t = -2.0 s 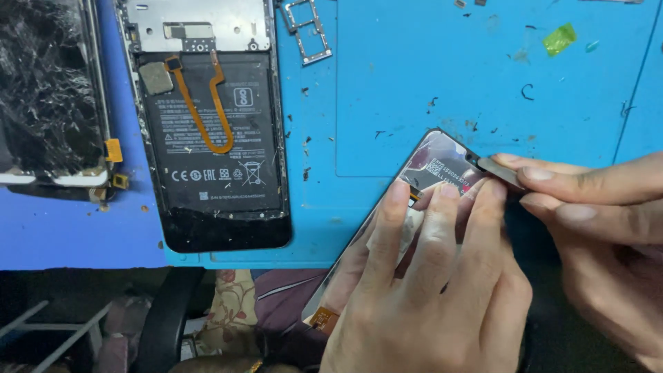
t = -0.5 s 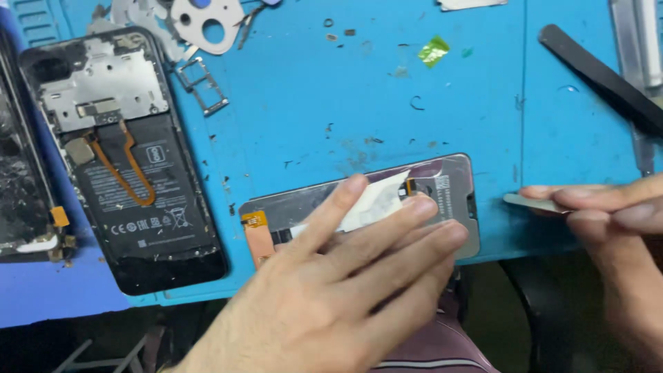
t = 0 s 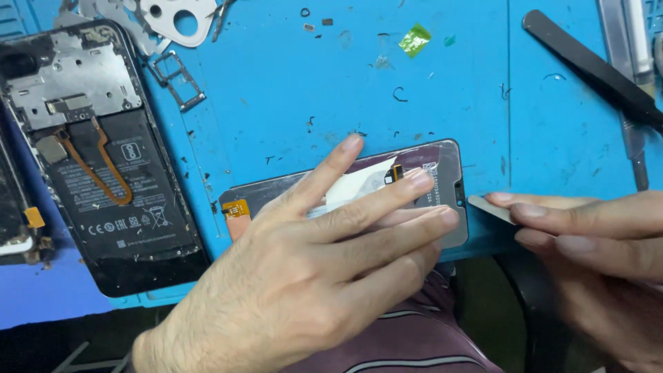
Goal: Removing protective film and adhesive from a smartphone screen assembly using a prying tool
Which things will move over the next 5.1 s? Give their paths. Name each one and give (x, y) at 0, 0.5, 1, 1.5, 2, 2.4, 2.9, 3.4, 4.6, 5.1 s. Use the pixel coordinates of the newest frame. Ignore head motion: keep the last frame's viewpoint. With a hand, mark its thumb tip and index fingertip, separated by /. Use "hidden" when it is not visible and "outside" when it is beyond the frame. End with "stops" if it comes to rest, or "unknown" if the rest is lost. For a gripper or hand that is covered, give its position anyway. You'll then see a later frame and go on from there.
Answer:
metal prying tool: (554, 234) (566, 264) (558, 273) (562, 269) (562, 258) (570, 255) (575, 249) (578, 247) (574, 256) (581, 249)
left hand: (407, 261)/(436, 248) (459, 281)/(465, 272) (448, 252)/(459, 234) (447, 262)/(462, 230) (443, 259)/(460, 231) (446, 259)/(462, 231) (450, 256)/(467, 231) (449, 248)/(468, 226) (451, 252)/(470, 226) (446, 244)/(467, 224)
right hand: (568, 263)/(523, 222) (506, 284)/(458, 242) (557, 324)/(524, 243) (560, 304)/(524, 232) (562, 280)/(521, 223) (560, 272)/(521, 213) (567, 264)/(526, 209) (575, 277)/(530, 209) (569, 268)/(527, 211) (581, 250)/(529, 214)

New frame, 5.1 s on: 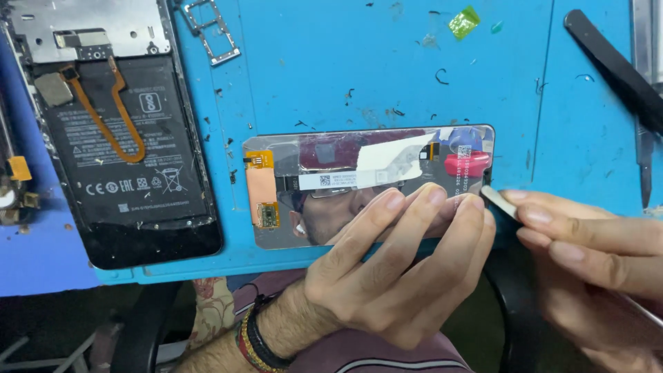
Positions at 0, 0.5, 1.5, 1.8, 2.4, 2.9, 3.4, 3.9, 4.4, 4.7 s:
metal prying tool: (567, 255) (569, 249) (569, 251) (565, 249) (561, 251) (561, 250) (560, 253) (563, 241) stops
right hand: (567, 255)/(520, 219) (556, 262)/(519, 224) (563, 252)/(528, 210) (564, 246)/(519, 211) (562, 264)/(519, 219) (553, 255)/(514, 216) (556, 256)/(517, 216) (546, 241)/(516, 206) (558, 242)/(519, 206) (558, 242)/(519, 213)

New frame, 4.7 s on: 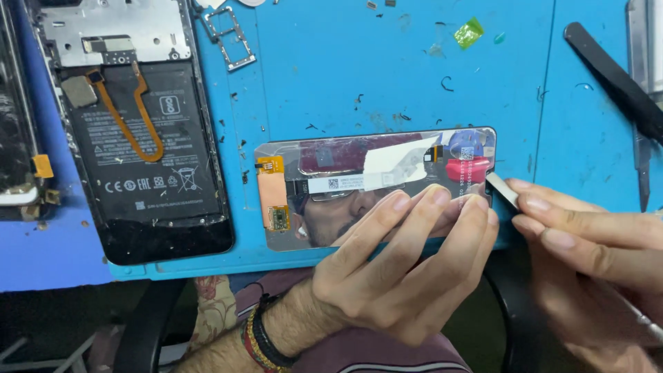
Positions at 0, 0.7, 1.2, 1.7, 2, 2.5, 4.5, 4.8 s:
smartphone screen assembly: (377, 189) (374, 192) (374, 191) (376, 191) (371, 192) (374, 192) (403, 198) (394, 199)
metal prying tool: (560, 243) (553, 245) (559, 239) (564, 246) (558, 243) (562, 242) (553, 169) (581, 183)
left hand: (480, 227)/(490, 217) (483, 229)/(492, 217) (482, 229)/(491, 216) (482, 232)/(490, 219) (480, 233)/(489, 220) (480, 229)/(488, 219) (474, 207)/(489, 186) (470, 199)/(484, 185)
right hand: (555, 245)/(517, 217) (546, 251)/(520, 212) (555, 248)/(517, 218) (550, 246)/(520, 211) (554, 249)/(520, 214) (558, 250)/(520, 216) (579, 151)/(583, 170) (563, 181)/(571, 193)

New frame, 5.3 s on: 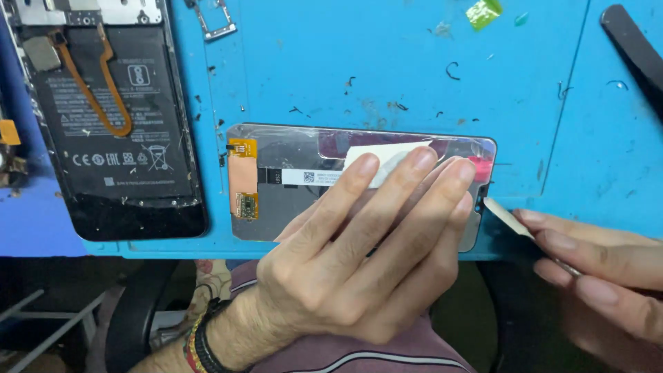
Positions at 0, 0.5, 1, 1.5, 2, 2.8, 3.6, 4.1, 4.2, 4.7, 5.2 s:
metal prying tool: (581, 276) (578, 276) (575, 273) (579, 279) (582, 266) (577, 259) (583, 263) (589, 261) (582, 258) (583, 260) (585, 262)
left hand: (472, 207)/(461, 213) (460, 231)/(465, 204) (458, 236)/(464, 203) (467, 221)/(464, 203) (470, 220)/(468, 205) (475, 219)/(471, 206) (468, 227)/(468, 201) (473, 220)/(467, 205) (467, 223)/(471, 201) (475, 222)/(474, 201) (470, 220)/(472, 196)
right hand: (585, 288)/(541, 236) (576, 289)/(537, 235) (567, 288)/(533, 231) (569, 283)/(538, 229) (576, 272)/(541, 220) (570, 268)/(533, 216) (580, 271)/(536, 220) (584, 268)/(545, 220) (580, 272)/(539, 221) (592, 277)/(551, 219) (584, 274)/(540, 224)

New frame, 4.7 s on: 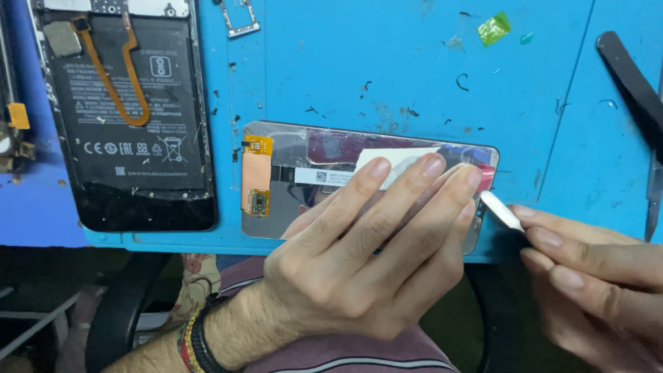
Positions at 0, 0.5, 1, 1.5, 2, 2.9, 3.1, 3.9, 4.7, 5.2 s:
smartphone screen assembly: (366, 190) (366, 190) (365, 190) (361, 200) (365, 196) (362, 197) (361, 199) (355, 197) (363, 192) (374, 190)
metal prying tool: (561, 268) (563, 271) (587, 270) (598, 278) (562, 267) (584, 277) (597, 273) hidden (551, 276) (539, 278)
left hand: (471, 227)/(469, 208) (466, 226)/(467, 204) (475, 216)/(474, 201) (472, 229)/(468, 212) (468, 220)/(471, 204) (465, 225)/(467, 209) (471, 220)/(467, 212) (472, 213)/(464, 208) (470, 206)/(478, 207) (478, 204)/(488, 199)
right hand: (569, 284)/(533, 229) (562, 281)/(523, 233) (590, 282)/(548, 218) (561, 259)/(550, 229) (555, 280)/(529, 233) (569, 266)/(546, 228) (552, 285)/(568, 267) (606, 355)/(570, 266) (494, 290)/(547, 264) (494, 304)/(533, 264)

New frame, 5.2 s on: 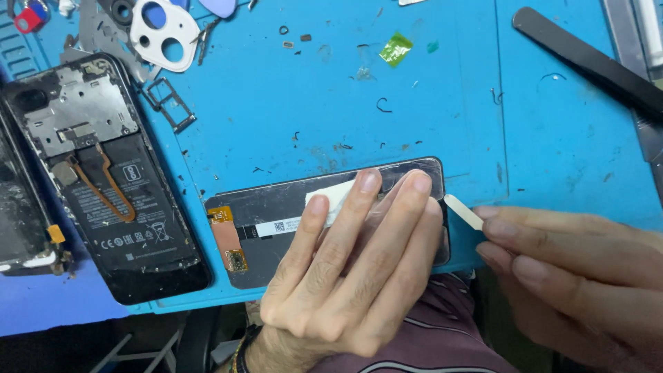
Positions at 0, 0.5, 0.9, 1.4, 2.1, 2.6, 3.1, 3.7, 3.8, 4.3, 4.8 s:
metal prying tool: (534, 269) (520, 276) (525, 271) (517, 266) (517, 267) (519, 270) (520, 271) (519, 264) (525, 268) (519, 269) (517, 268)
left hand: (433, 213)/(440, 206) (433, 223)/(440, 205) (435, 230)/(437, 204) (438, 239)/(438, 204) (433, 240)/(437, 206) (433, 241)/(437, 205) (439, 246)/(438, 205) (442, 244)/(436, 203) (444, 248)/(436, 204) (432, 236)/(436, 207) (433, 239)/(437, 208)
right hand: (500, 300)/(512, 260) (505, 312)/(496, 256) (503, 323)/(502, 270) (511, 331)/(496, 266) (508, 314)/(510, 264) (501, 317)/(498, 262) (498, 314)/(502, 264) (504, 312)/(492, 253) (504, 316)/(494, 258) (500, 301)/(494, 254) (497, 284)/(496, 251)

